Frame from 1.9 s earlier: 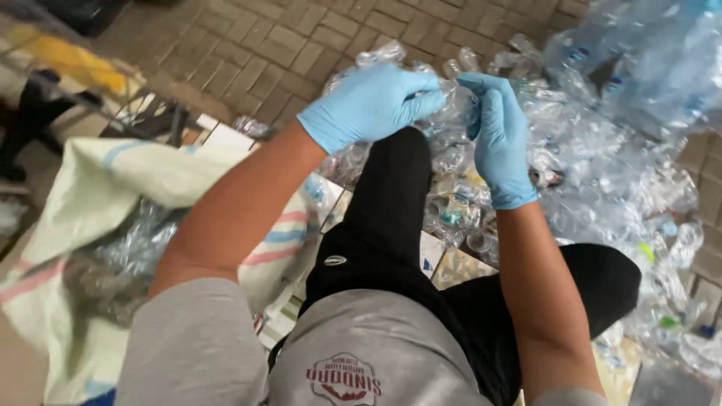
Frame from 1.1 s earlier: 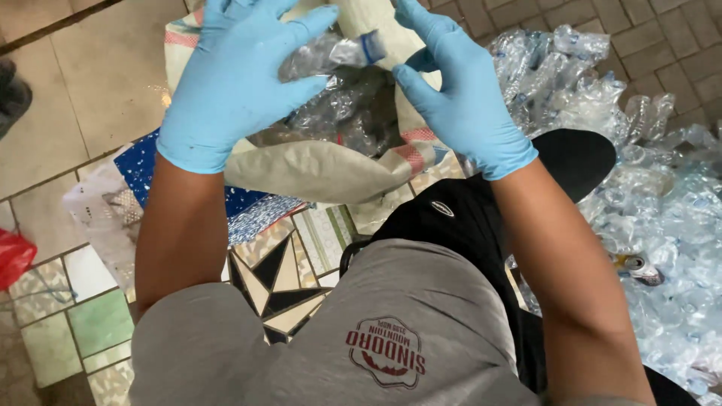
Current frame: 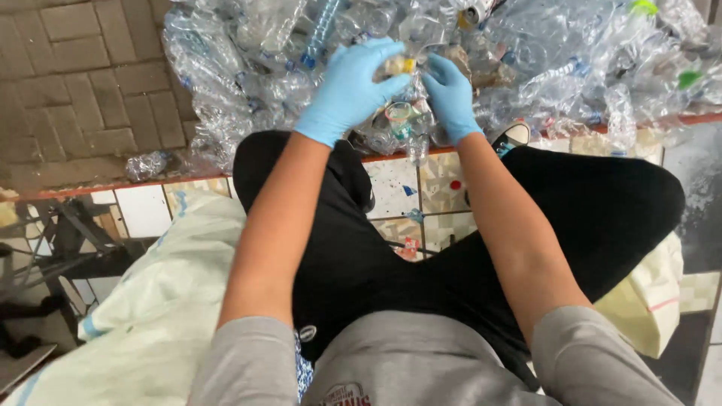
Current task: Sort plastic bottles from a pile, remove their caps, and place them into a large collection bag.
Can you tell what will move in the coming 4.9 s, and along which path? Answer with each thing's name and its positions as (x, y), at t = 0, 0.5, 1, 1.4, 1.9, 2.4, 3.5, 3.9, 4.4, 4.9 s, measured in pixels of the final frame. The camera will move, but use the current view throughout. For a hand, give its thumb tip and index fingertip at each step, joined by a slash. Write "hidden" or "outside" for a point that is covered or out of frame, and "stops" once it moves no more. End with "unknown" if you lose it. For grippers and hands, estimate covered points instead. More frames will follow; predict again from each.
clear plastic bottle with blue neck ring: hidden hidden (391, 113) (426, 64) (445, 140) (440, 164) (438, 128) (421, 171) (455, 232) (445, 177)
left hand: (403, 85)/(400, 51) (428, 84)/(424, 49) (405, 90)/(389, 81) (439, 98)/(426, 83) (462, 148)/(454, 134) (448, 150)/(433, 152) (444, 181)/(408, 125) (435, 210)/(451, 171) (405, 219)/(461, 229) (452, 207)/(433, 173)
right hand: (423, 85)/(430, 63) (392, 133)/(392, 152) (395, 125)/(400, 128) (423, 119)/(423, 112) (439, 125)/(451, 119) (446, 155)/(440, 153) (426, 169)/(428, 144) (451, 179)/(449, 133) (504, 215)/(466, 201) (442, 151)/(448, 149)

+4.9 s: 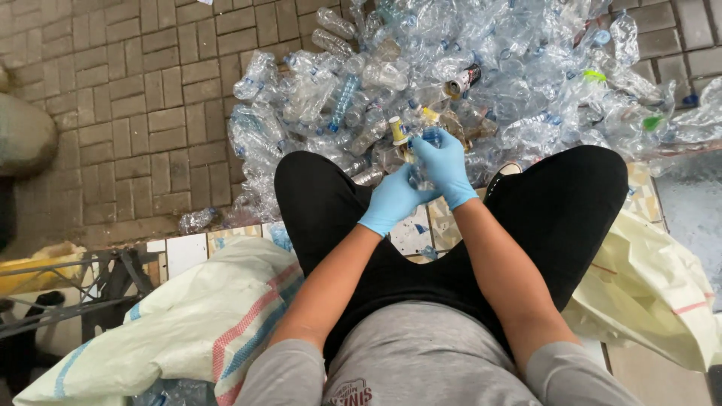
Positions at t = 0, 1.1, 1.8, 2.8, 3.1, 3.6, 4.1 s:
clear plastic bottle with blue neck ring: (424, 167) (432, 177) (440, 197) (423, 180) (423, 190) (448, 225) (432, 206)
left hand: (435, 191)/(419, 172) (455, 222)/(438, 188) (451, 232)/(456, 222) (435, 204)/(422, 186) (445, 210)/(431, 216) (446, 236)/(474, 261) (397, 187)/(443, 216)
right hand: (414, 141)/(420, 142) (427, 141)/(428, 147) (475, 142)/(436, 142) (412, 153)/(417, 151) (410, 163)/(407, 159) (452, 174)/(426, 175) (439, 175)/(442, 183)

